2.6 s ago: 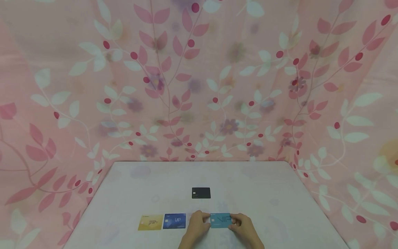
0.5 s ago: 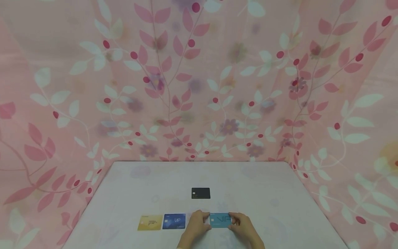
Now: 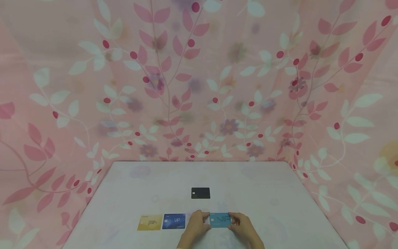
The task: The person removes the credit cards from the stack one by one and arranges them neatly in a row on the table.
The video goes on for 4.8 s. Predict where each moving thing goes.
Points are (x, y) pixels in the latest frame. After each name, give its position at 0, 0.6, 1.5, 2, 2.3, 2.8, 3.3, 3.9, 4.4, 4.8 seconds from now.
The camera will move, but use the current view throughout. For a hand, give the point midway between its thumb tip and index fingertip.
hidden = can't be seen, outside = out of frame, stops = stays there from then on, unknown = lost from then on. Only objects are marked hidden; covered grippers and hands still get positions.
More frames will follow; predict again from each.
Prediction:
left hand: (209, 222) (209, 221) (198, 199) (191, 193) (191, 196) (192, 195) (192, 195) (191, 196) (193, 197) (195, 196)
right hand: (228, 223) (228, 220) (215, 196) (206, 191) (205, 194) (206, 195) (206, 194) (205, 195) (207, 195) (210, 194)

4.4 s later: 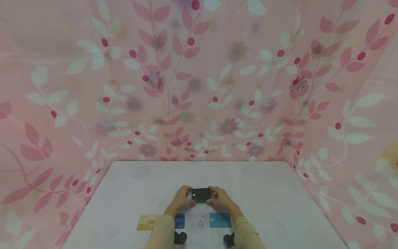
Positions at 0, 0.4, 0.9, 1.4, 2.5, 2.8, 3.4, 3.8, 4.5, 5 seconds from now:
black credit card: (201, 194) (204, 192) (210, 193) (220, 196) (237, 204) (239, 206) (241, 214) (241, 217) stops
left hand: (192, 197) (195, 196) (200, 196) (210, 197) (226, 205) (229, 207) (231, 216) (231, 219) stops
right hand: (207, 195) (210, 194) (216, 195) (227, 198) (244, 205) (246, 208) (249, 217) (247, 218) stops

